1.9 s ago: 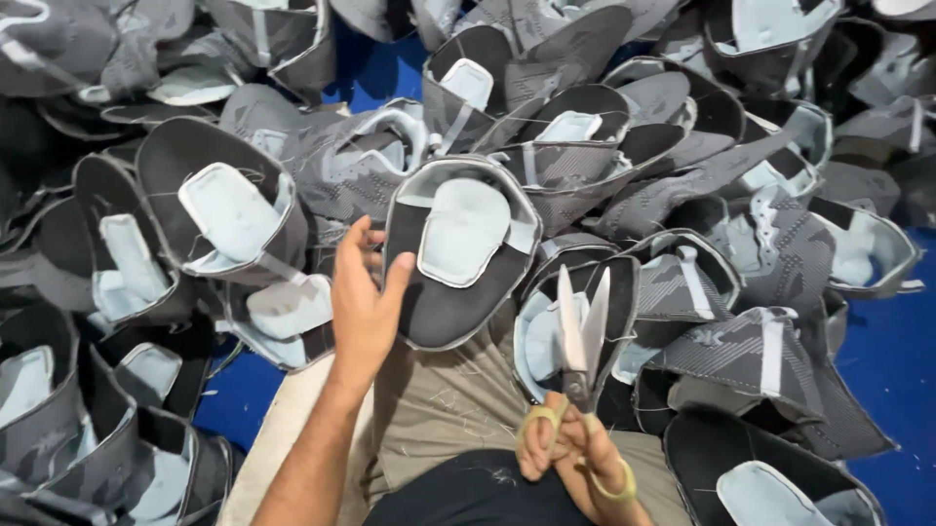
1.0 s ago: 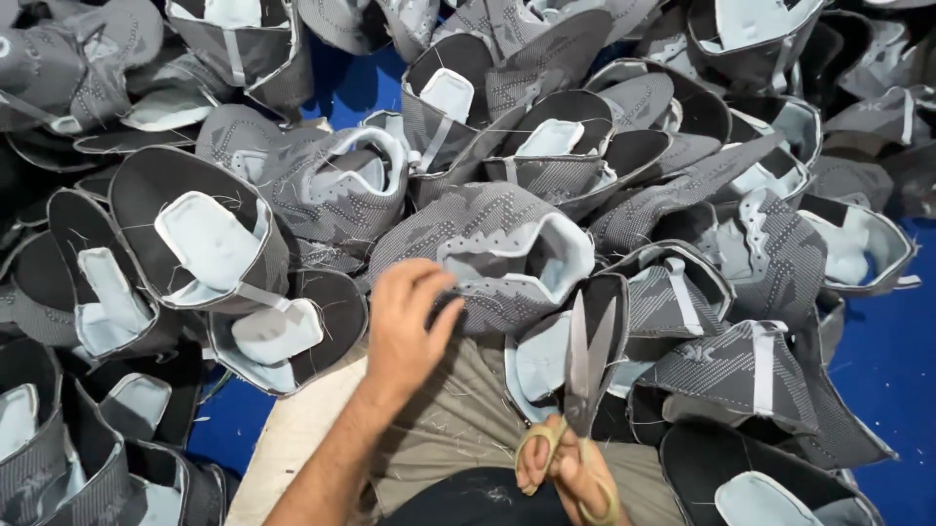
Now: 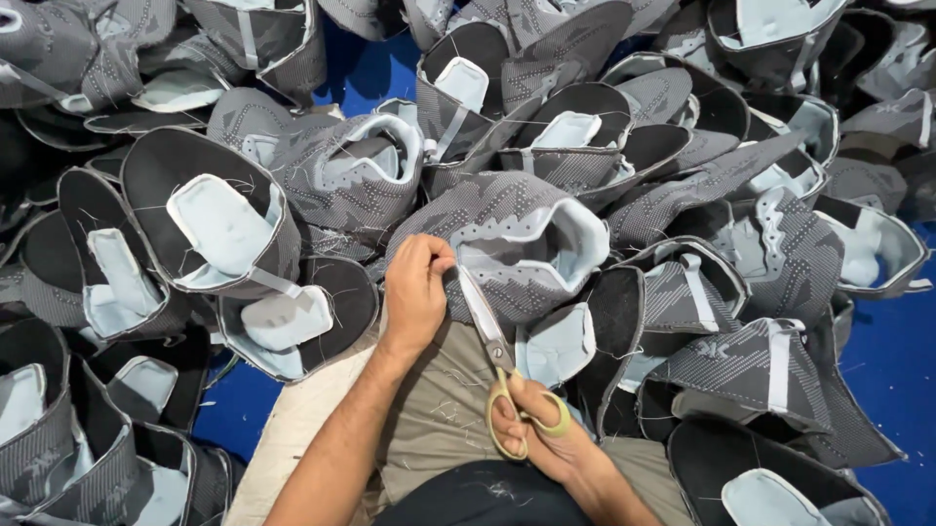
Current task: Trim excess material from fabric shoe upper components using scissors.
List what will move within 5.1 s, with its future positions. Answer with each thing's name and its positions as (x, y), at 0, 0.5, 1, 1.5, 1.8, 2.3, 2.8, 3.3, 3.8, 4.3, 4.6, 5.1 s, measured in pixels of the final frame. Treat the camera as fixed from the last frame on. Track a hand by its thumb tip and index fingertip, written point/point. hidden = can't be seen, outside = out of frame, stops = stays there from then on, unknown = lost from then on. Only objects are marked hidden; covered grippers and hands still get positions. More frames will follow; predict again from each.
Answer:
scissors with yellow handles: (499, 354) (498, 361) (515, 352) (498, 340) (501, 352) (502, 322) (504, 324) (499, 301) (544, 359) (520, 366) (513, 360) (505, 360)
gray fabric shoe upper: (497, 245) (499, 248) (498, 245) (509, 250) (506, 247) (504, 270) (507, 259) (500, 265) (464, 216) (469, 259) stops
left hand: (446, 257)/(443, 259) (439, 252)/(434, 255) (467, 251)/(461, 240) (441, 243)/(439, 243) (411, 227)/(397, 207) (435, 262)/(411, 237) (444, 205)/(441, 202) (416, 209)/(417, 212) (394, 292)/(385, 292) (452, 353)/(447, 335) (450, 318)/(438, 276) (402, 284)/(401, 286)
right hand: (524, 381)/(515, 423) (529, 381)/(508, 415) (530, 380)/(522, 413) (518, 368)/(509, 399) (536, 385)/(499, 410) (540, 349)/(496, 390) (530, 349)/(498, 390) (514, 330)/(497, 367) (500, 396)/(508, 400) (492, 411)/(501, 412) (496, 405)/(499, 416) (492, 400)/(495, 417)

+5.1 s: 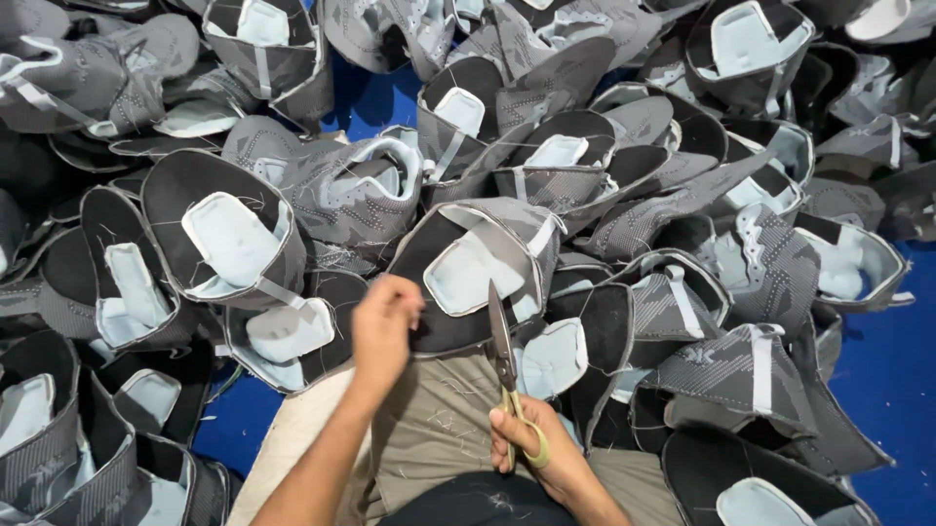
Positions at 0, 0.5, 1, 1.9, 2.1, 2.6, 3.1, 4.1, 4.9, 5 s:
scissors with yellow handles: (506, 371) (517, 373) (535, 359) (543, 368) (532, 371) (536, 373) (553, 365) (468, 299) (432, 249) (440, 264)
gray fabric shoe upper: hidden hidden hidden hidden hidden hidden (475, 153) (405, 237) (357, 243) (367, 239)
gray shoe upper with black lining: (557, 162) (557, 162) (557, 162) (557, 162) (557, 162) (557, 162) (570, 166) (534, 225) stops
left hand: (407, 297)/(406, 298) (471, 282)/(454, 238) (420, 349)/(425, 310) (458, 241)/(419, 206) (433, 241)/(412, 225) (412, 194)/(395, 164) (472, 197)/(471, 184) (394, 284)/(391, 278) (331, 279)/(314, 269) (334, 282)/(318, 269)
right hand: (494, 410)/(497, 429) (500, 412)/(502, 427) (521, 392)/(518, 414) (516, 402)/(522, 408) (510, 404)/(521, 410) (512, 403)/(515, 407) (529, 403)/(531, 407) (471, 332)/(446, 365) (425, 280)/(422, 302) (430, 290)/(431, 311)

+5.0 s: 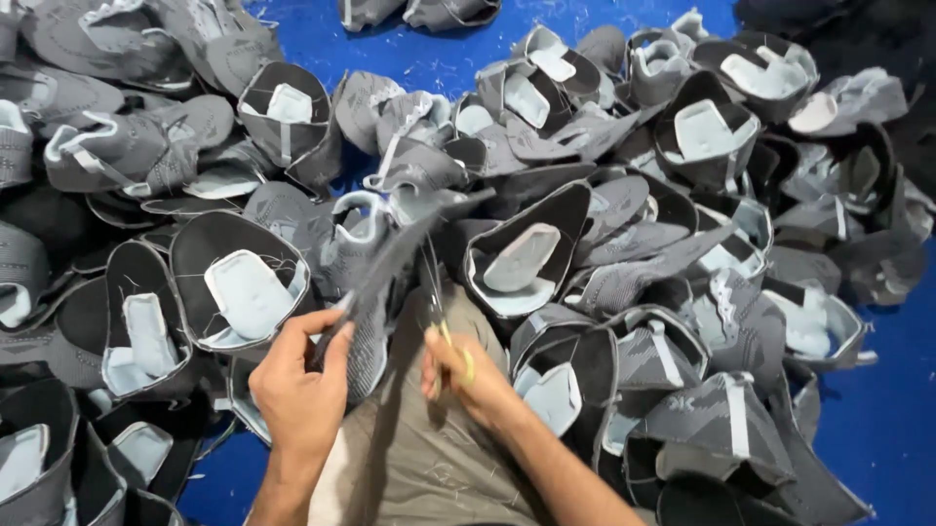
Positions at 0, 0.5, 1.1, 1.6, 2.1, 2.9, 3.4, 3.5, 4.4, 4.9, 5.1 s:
scissors with yellow handles: (437, 310) (482, 368) (428, 327) (569, 401) (526, 418) (485, 421) (485, 412) (477, 408) (486, 412) (500, 420) (499, 399)
gray fabric shoe upper: (373, 285) (366, 304) (391, 332) (410, 281) (450, 326) (465, 326) stops
left hand: (341, 324)/(327, 313) (347, 360)/(362, 343) (406, 412)/(414, 393) (445, 347)/(446, 351) (441, 378)/(431, 348) (416, 338)/(414, 340) (422, 327)/(418, 326) (416, 325)/(412, 323) (395, 271)/(397, 275) (446, 316)/(449, 306) (448, 314)/(445, 308)
right hand: (428, 334)/(428, 354) (469, 403)/(469, 426) (460, 330)/(442, 373) (554, 438)/(537, 457) (525, 453)/(523, 479) (519, 445)/(499, 483) (520, 437)/(496, 467) (513, 431)/(491, 466) (501, 435)/(494, 468) (528, 445)/(501, 480) (528, 419)/(501, 457)

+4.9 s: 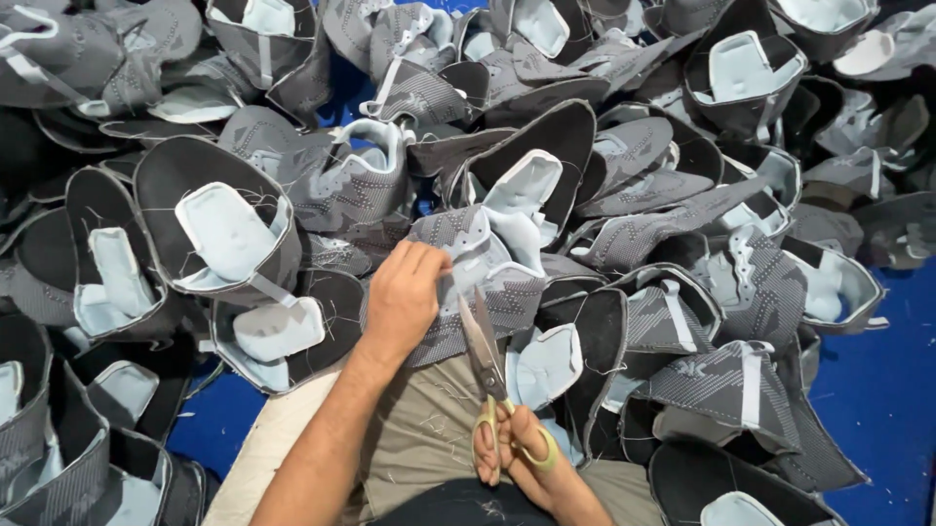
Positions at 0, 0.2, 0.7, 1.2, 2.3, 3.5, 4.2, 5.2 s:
scissors with yellow handles: (493, 381) (494, 360) (491, 363) (509, 367) (492, 366) (524, 383) (533, 374) (503, 383)
gray fabric shoe upper: (465, 281) (468, 279) (468, 280) (458, 287) (461, 286) (442, 279) (457, 280) (471, 256)
left hand: (442, 272)/(446, 262) (445, 269)/(442, 264) (447, 272)/(449, 265) (361, 249)/(356, 245) (388, 256)/(384, 256) (380, 284)/(372, 272) (409, 295)/(388, 263) (449, 293)/(451, 269)
right hand: (521, 409)/(490, 441) (523, 383)/(491, 418) (518, 386)/(490, 421) (532, 405)/(503, 423) (525, 393)/(490, 425) (523, 432)/(500, 432) (528, 415)/(509, 423) (506, 422)/(494, 439)

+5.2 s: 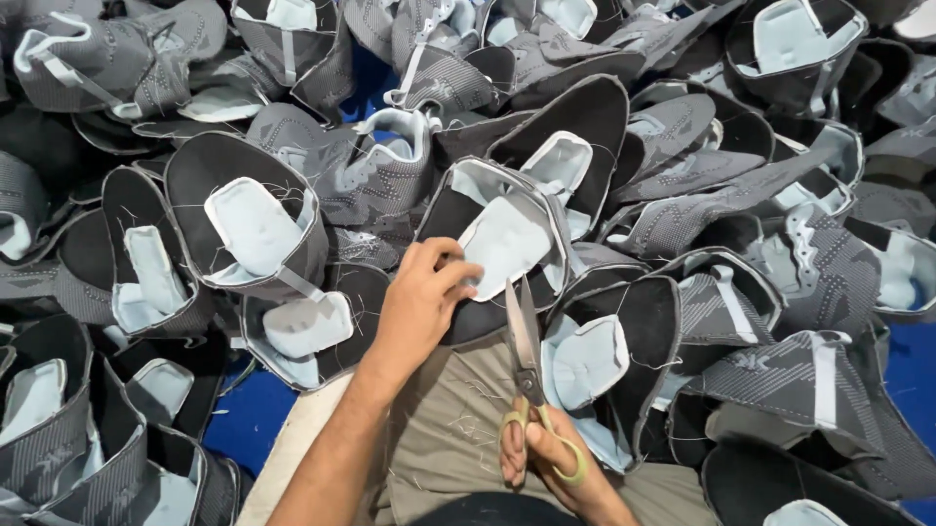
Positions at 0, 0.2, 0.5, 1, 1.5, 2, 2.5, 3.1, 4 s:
scissors with yellow handles: (529, 384) (527, 381) (511, 363) (498, 346) (509, 368) (549, 381) (538, 354) (524, 353) (542, 369)
left hand: (470, 291)/(471, 265) (469, 275)/(469, 272) (469, 268)/(466, 266) (451, 256)/(451, 255) (507, 265)/(516, 225) (522, 230)/(519, 226) (499, 248)/(498, 249) (497, 251)/(492, 252) (515, 264)/(506, 258)
right hand: (534, 425)/(522, 443) (539, 421)/(525, 444) (533, 392)/(514, 430) (530, 368)/(506, 410) (525, 395)/(511, 430) (554, 416)/(544, 446) (562, 379)/(530, 413) (552, 388)/(521, 416) (550, 396)/(532, 431)

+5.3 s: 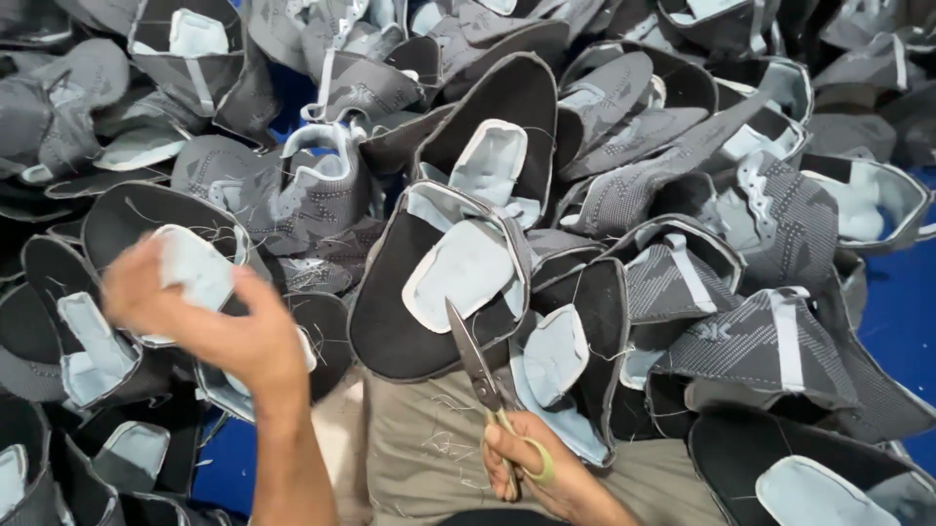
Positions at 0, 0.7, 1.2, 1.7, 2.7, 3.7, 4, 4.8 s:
scissors with yellow handles: (488, 392) (534, 380) (483, 417) (464, 428) (451, 428) (494, 406) (557, 368) (549, 362)
gray fabric shoe upper: (439, 282) (433, 276) (415, 281) (419, 274) (420, 279) (427, 281) (437, 270) (444, 279)
left hand: (259, 272)/(214, 247) (387, 314)/(393, 304) (370, 370)/(377, 329) (378, 345)/(369, 343) (379, 352)/(366, 350) (366, 343)/(355, 334) (475, 356)/(457, 298) (340, 299)/(311, 261)
right hand: (490, 428)/(501, 463) (539, 418)/(535, 453) (483, 463)/(497, 476) (512, 447)/(482, 485) (515, 442)/(470, 489) (528, 456)/(505, 476) (556, 398)/(543, 428) (545, 393)/(539, 425)

